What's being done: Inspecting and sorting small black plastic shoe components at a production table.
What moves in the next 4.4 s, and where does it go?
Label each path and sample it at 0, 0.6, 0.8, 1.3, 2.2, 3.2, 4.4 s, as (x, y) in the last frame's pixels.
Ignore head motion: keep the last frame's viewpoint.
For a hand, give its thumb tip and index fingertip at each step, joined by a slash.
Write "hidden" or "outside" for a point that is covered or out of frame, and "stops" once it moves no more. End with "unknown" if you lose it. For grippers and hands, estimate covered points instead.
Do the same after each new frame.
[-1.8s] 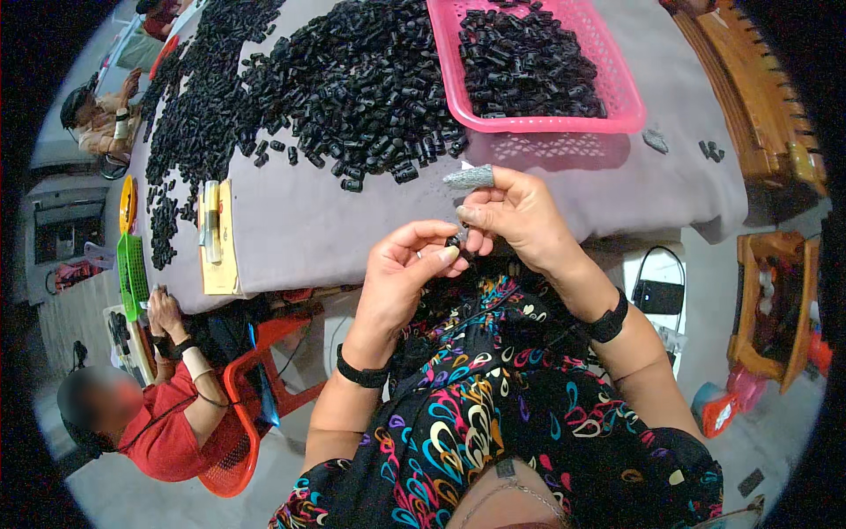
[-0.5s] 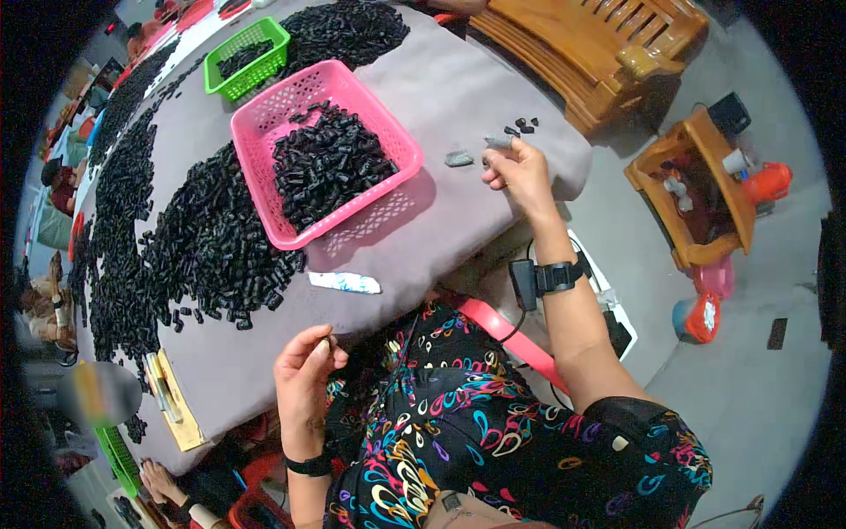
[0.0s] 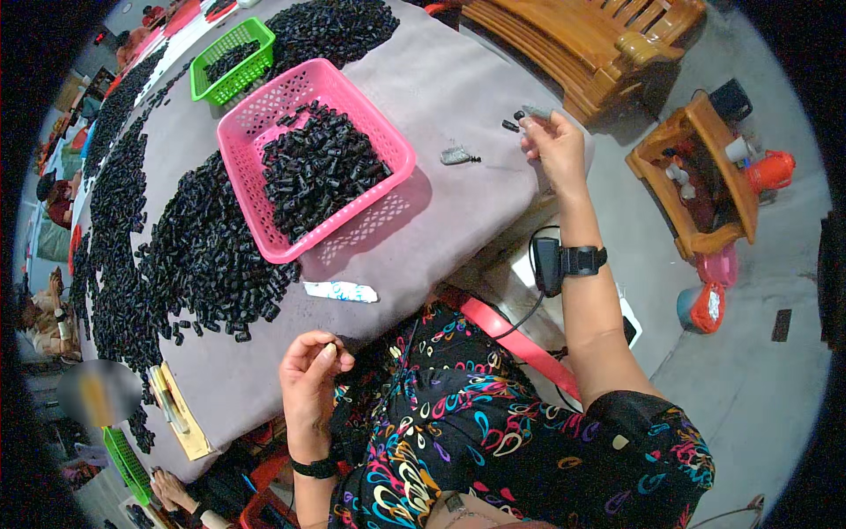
black plastic shoe component: (337, 346) (336, 345) (335, 346) (336, 344) (318, 352) (324, 352) (320, 342)
small black plastic piece: (532, 114) (532, 114) (532, 114) (532, 123) (305, 333) (301, 363) hidden
left hand: (330, 347)/(330, 338) (329, 349)/(332, 336) (329, 349)/(332, 338) (330, 348)/(332, 337) (317, 359)/(306, 332) (333, 356)/(310, 323) (312, 337)/(302, 315)
right hand: (526, 122)/(524, 117) (542, 108)/(544, 103) (535, 109)/(537, 103) (536, 112)/(536, 108) (364, 299)/(327, 273) (324, 344)/(299, 326) (328, 356)/(309, 330)

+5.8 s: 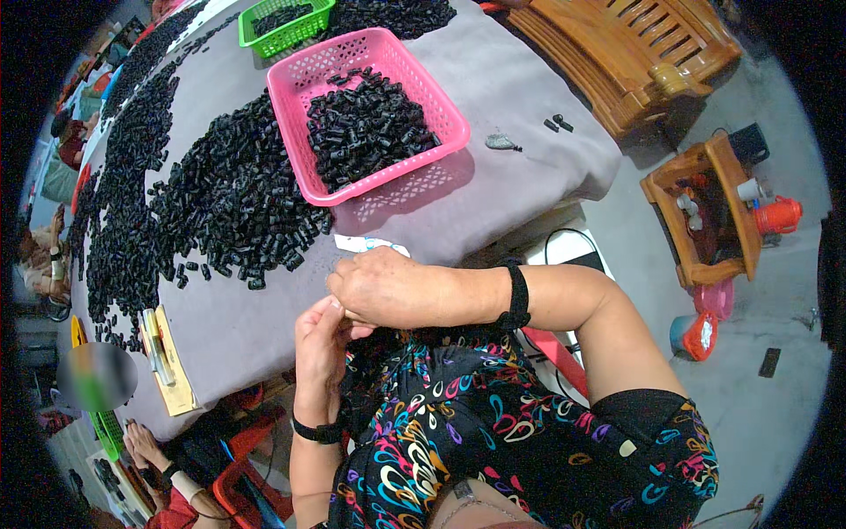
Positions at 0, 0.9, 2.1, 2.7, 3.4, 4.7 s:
black plastic shoe component: hidden hidden (349, 288) (347, 292) (332, 293) (329, 294)
left hand: (337, 298)/(359, 300) (342, 285)/(364, 285) (350, 293)/(380, 296) (348, 293)/(376, 298) (321, 288)/(338, 283) (327, 293)/(336, 287)
right hand: (350, 307)/(352, 291) (356, 300)/(351, 281) (358, 302)/(364, 280) (359, 302)/(363, 285) (483, 171)/(488, 158) (472, 181)/(476, 165)

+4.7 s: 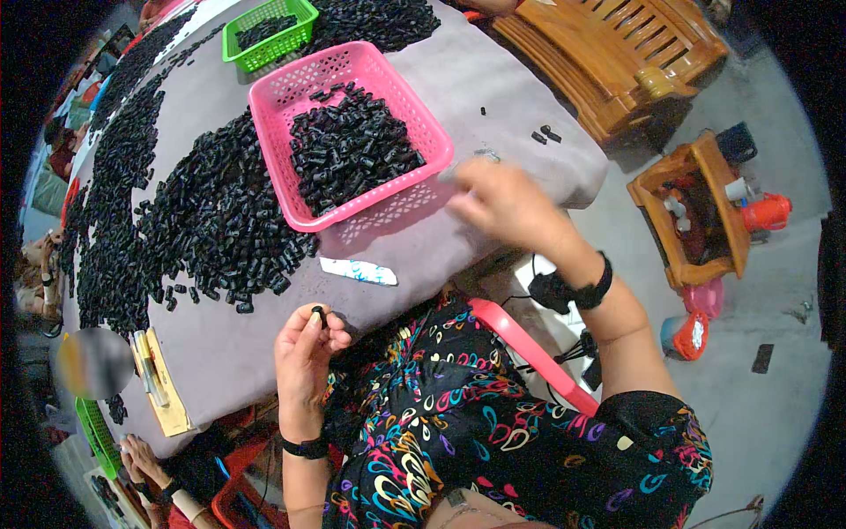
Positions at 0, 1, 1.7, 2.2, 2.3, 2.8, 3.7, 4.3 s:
black plastic shoe component: (319, 316) (307, 316) (304, 315) (290, 317) (294, 319) (317, 316) (284, 329) (286, 333)
blade with blue and white wrapped handle: (358, 271) (346, 265) (314, 254) (307, 282) (313, 283) (332, 326) (337, 288) (330, 289)
left hand: (316, 316)/(326, 308) (307, 323)/(311, 307) (295, 320)/(302, 306) (282, 322)/(289, 303) (284, 323)/(291, 305) (305, 317)/(305, 302) (277, 333)/(279, 311) (272, 338)/(275, 316)
right hand: (459, 200)/(463, 184) (371, 267)/(353, 250) (316, 267)/(308, 258) (300, 290)/(301, 296) (304, 300)/(301, 292) (316, 331)/(296, 306) (319, 308)/(307, 282) (321, 307)/(312, 293)

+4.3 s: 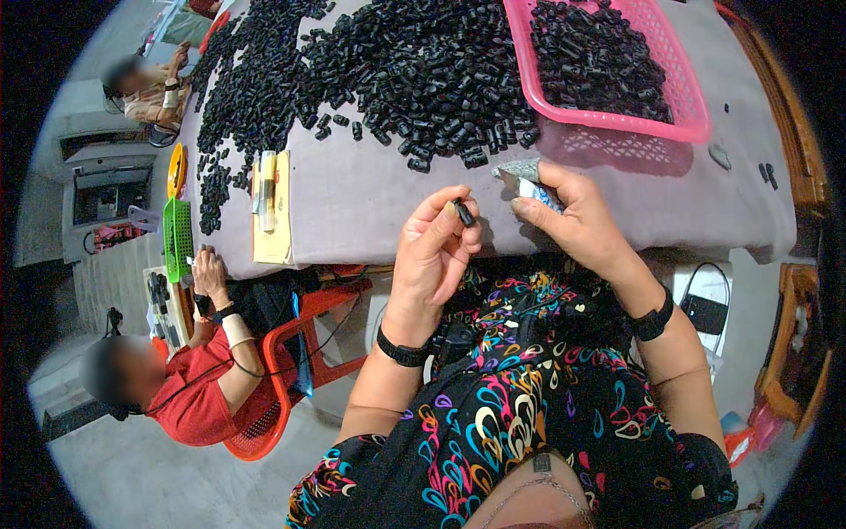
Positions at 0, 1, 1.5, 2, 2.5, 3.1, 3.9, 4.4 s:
black plastic shoe component: (464, 213) (478, 200) (481, 211) (510, 98) hidden hidden hidden hidden
blade with blue and white wrapped handle: (533, 190) (536, 197) (534, 192) (556, 167) (475, 326) (281, 462) (303, 487) (392, 289)
left hand: (445, 211)/(458, 188) (465, 198)/(475, 176) (469, 211)/(478, 186) (497, 91)/(507, 72) (573, 162)/(576, 153) (600, 176)/(596, 170) (602, 172)/(596, 165) (605, 171)/(599, 161)
right hand: (518, 204)/(510, 184) (516, 210)/(503, 184) (516, 203)/(512, 186) (534, 180)/(528, 156) (484, 323)/(485, 301) (306, 453)/(309, 436) (324, 507)/(340, 479) (392, 322)/(414, 297)

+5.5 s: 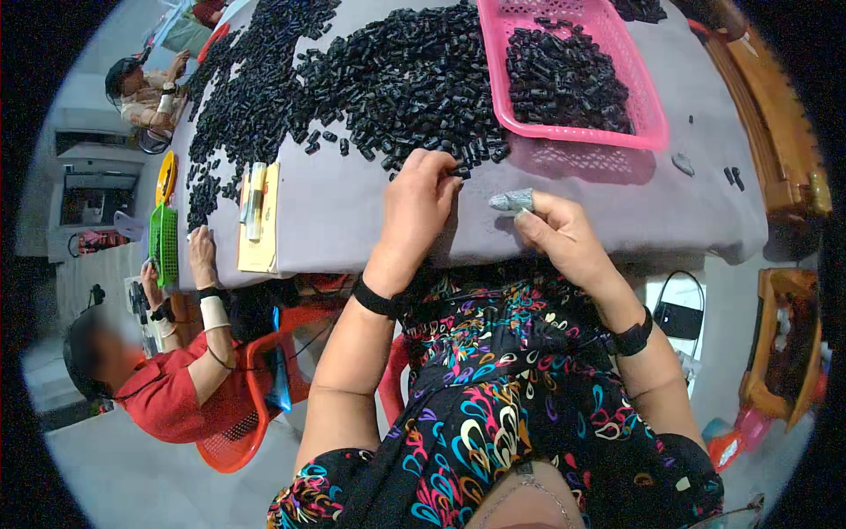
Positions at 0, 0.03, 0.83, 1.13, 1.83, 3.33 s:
blade with blue and white wrapped handle: (521, 210) (522, 210) (536, 197) (541, 198) (540, 199) (531, 192)
black plastic shoe component: (459, 172) (459, 173) (455, 189) stops
left hand: (455, 179)/(451, 163) (457, 181)/(453, 164) (556, 316)/(576, 302) (627, 527)/outside (593, 516)/outside (447, 518)/outside
right hand: (518, 214)/(501, 211) (518, 215)/(500, 210) (521, 206)/(510, 191) (529, 206)/(515, 193) (527, 210)/(513, 194) (528, 196)/(525, 211)

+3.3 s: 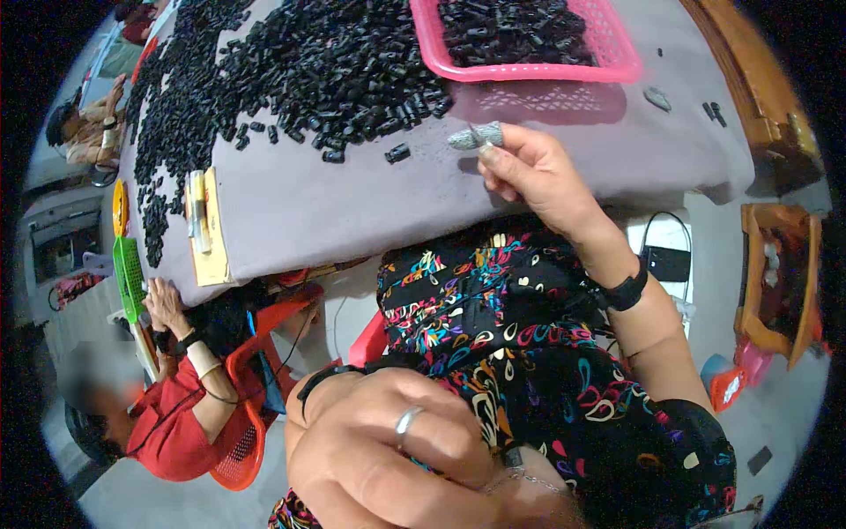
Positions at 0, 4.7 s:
right hand: (481, 150)/(481, 167) (470, 165)/(462, 162)

